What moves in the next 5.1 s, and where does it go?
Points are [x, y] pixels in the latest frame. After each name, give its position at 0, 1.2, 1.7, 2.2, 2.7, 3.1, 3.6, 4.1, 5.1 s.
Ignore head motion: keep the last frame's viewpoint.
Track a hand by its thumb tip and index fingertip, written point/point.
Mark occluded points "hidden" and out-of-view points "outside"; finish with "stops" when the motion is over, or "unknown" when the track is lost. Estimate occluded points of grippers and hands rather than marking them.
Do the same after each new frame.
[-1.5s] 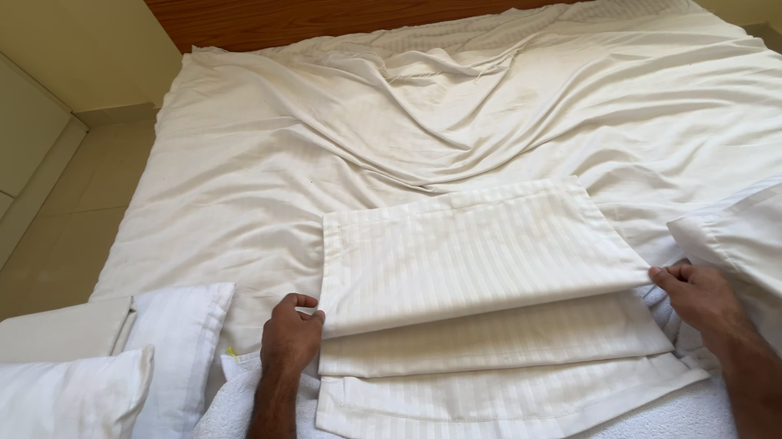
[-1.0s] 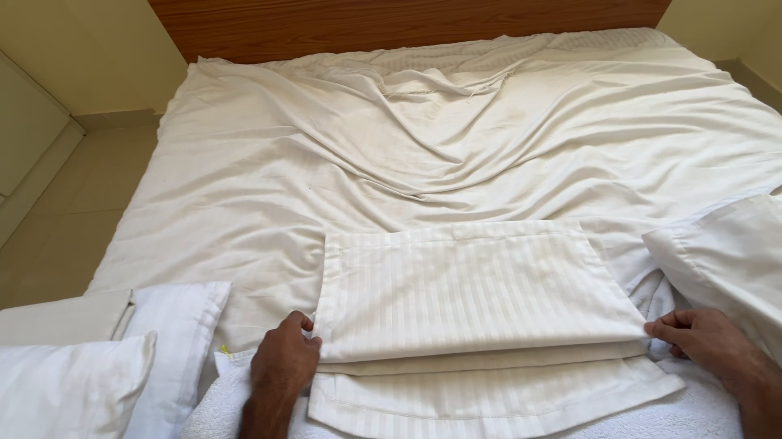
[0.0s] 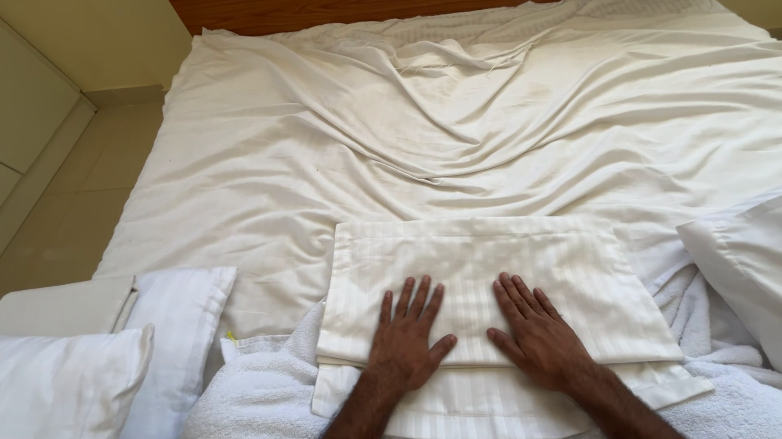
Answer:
left hand: [453, 333]/[441, 285] [383, 291]/[347, 265] [462, 344]/[437, 296] [406, 310]/[369, 279] [377, 299]/[336, 276] [411, 310]/[380, 277] [414, 297]/[396, 265] [383, 277]/[354, 252] [429, 255]/[413, 222]
right hand: [489, 332]/[498, 284] [550, 300]/[588, 271] [486, 342]/[499, 296] [516, 328]/[545, 286] [562, 303]/[600, 279] [538, 307]/[567, 273] [528, 301]/[542, 268] [547, 288]/[572, 260] [518, 259]/[531, 224]

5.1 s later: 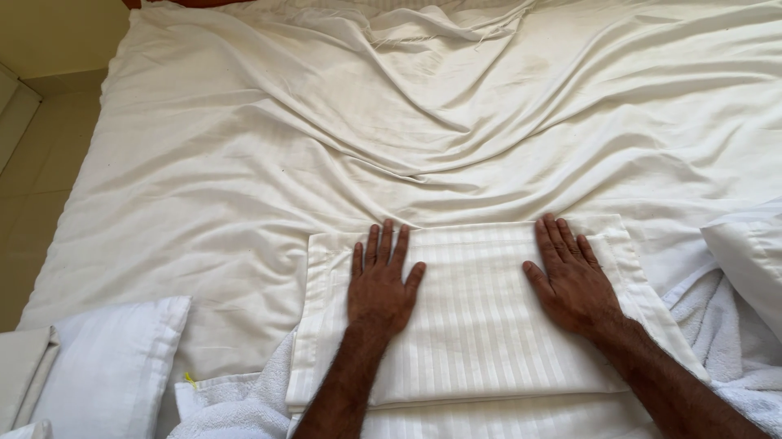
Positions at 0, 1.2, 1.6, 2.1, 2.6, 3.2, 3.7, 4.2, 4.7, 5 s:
left hand: [428, 266]/[408, 227] [449, 273]/[431, 235] [429, 266]/[411, 225] [380, 255]/[358, 220] [381, 283]/[346, 251] [373, 304]/[331, 273] [415, 328]/[370, 289] [374, 312]/[323, 280] [331, 271]/[302, 254] [330, 259]/[317, 272]
right hand: [529, 265]/[542, 222] [474, 286]/[472, 243] [493, 268]/[506, 222] [567, 257]/[588, 218] [551, 281]/[578, 240] [582, 307]/[621, 274] [546, 339]/[584, 288] [564, 330]/[615, 288] [591, 290]/[618, 233] [581, 266]/[609, 220]

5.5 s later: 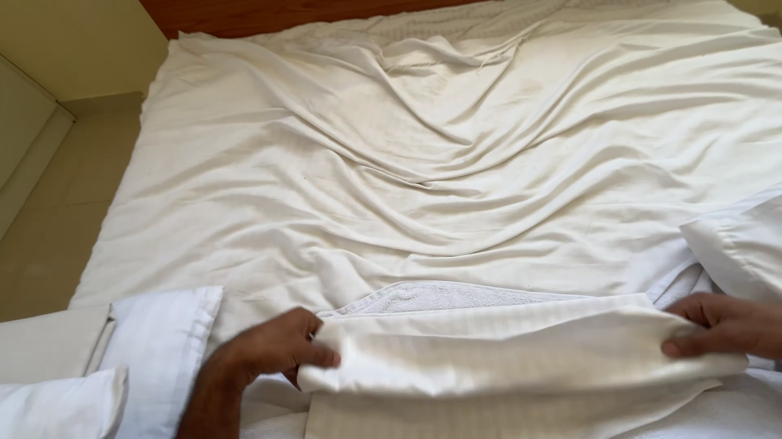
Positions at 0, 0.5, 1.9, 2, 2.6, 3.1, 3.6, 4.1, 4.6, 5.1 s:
white striped pillowcase: [507, 370] [494, 366] [494, 361] [493, 358] [440, 75] [460, 38] [449, 175] [453, 182] [461, 200] [466, 200]
left hand: [341, 345]/[325, 329] [351, 351]/[343, 330] [353, 350]/[349, 349] [347, 347]/[345, 345] [286, 51]/[262, 47] [257, 89]/[263, 77] [308, 267]/[320, 284] [325, 306]/[302, 283] [340, 340]/[320, 308] [407, 301]/[394, 273]
right hand: [654, 337]/[647, 336] [622, 347]/[616, 325] [628, 345]/[615, 318] [632, 340]/[626, 317] [633, 68]/[639, 63] [679, 73]/[686, 47] [601, 299]/[610, 291] [649, 290]/[651, 289] [669, 334]/[657, 338] [551, 302]/[552, 275]

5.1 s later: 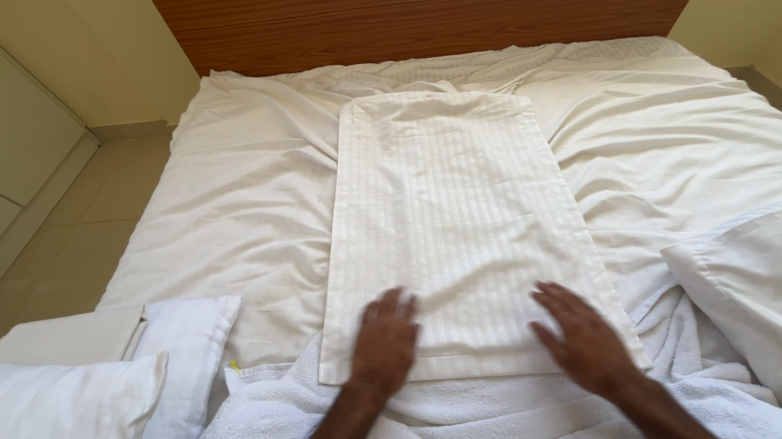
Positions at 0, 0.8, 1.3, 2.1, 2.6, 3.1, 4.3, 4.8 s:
left hand: [405, 322]/[393, 296] [388, 299]/[363, 273] [470, 361]/[467, 329] [414, 335]/[392, 292] [406, 389]/[365, 302] [457, 389]/[443, 333] [442, 377]/[390, 300] [463, 349]/[440, 304]
right hand: [540, 325]/[541, 300] [555, 307]/[589, 282] [480, 373]/[479, 324] [535, 334]/[562, 299] [545, 343]/[585, 301] [488, 389]/[489, 335] [506, 353]/[515, 315] [491, 351]/[497, 307]

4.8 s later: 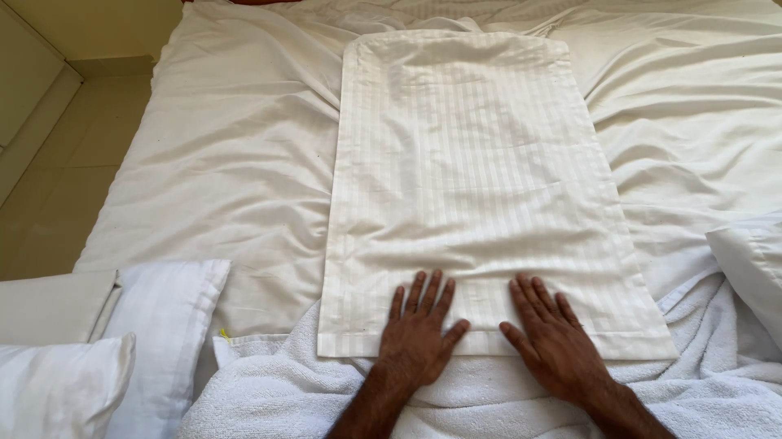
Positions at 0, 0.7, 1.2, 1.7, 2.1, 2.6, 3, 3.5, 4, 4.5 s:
left hand: [474, 328]/[453, 278] [435, 361]/[388, 260] [464, 355]/[422, 287] [425, 306]/[379, 267] [401, 289]/[352, 260] [405, 286]/[354, 263] [456, 324]/[414, 281] [399, 288]/[345, 266] [424, 297]/[382, 270] [465, 300]/[442, 261]
right hand: [503, 330]/[514, 283] [559, 307]/[596, 272] [513, 334]/[530, 285] [550, 312]/[586, 278] [574, 299]/[615, 278] [525, 320]/[562, 277] [520, 331]/[545, 286] [558, 311]/[603, 284] [537, 316]/[573, 276] [511, 308]/[520, 268]

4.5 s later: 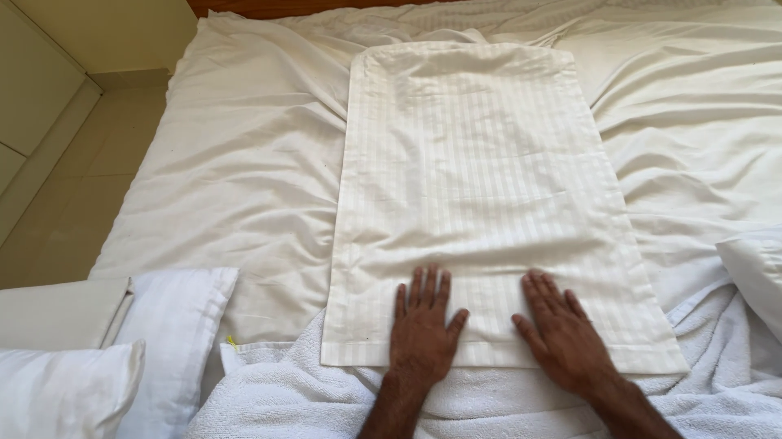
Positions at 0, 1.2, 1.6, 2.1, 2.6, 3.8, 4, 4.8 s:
left hand: [470, 313]/[447, 273] [477, 334]/[451, 289] [459, 332]/[427, 294] [420, 313]/[376, 278] [394, 319]/[350, 279] [389, 263]/[353, 235] [382, 265]/[342, 240] [388, 289]/[348, 259]
right hand: [517, 321]/[527, 280] [511, 343]/[533, 293] [541, 329]/[571, 290] [569, 319]/[611, 291] [575, 313]/[622, 280] [575, 283]/[604, 247] [584, 283]/[618, 252] [571, 308]/[602, 273]

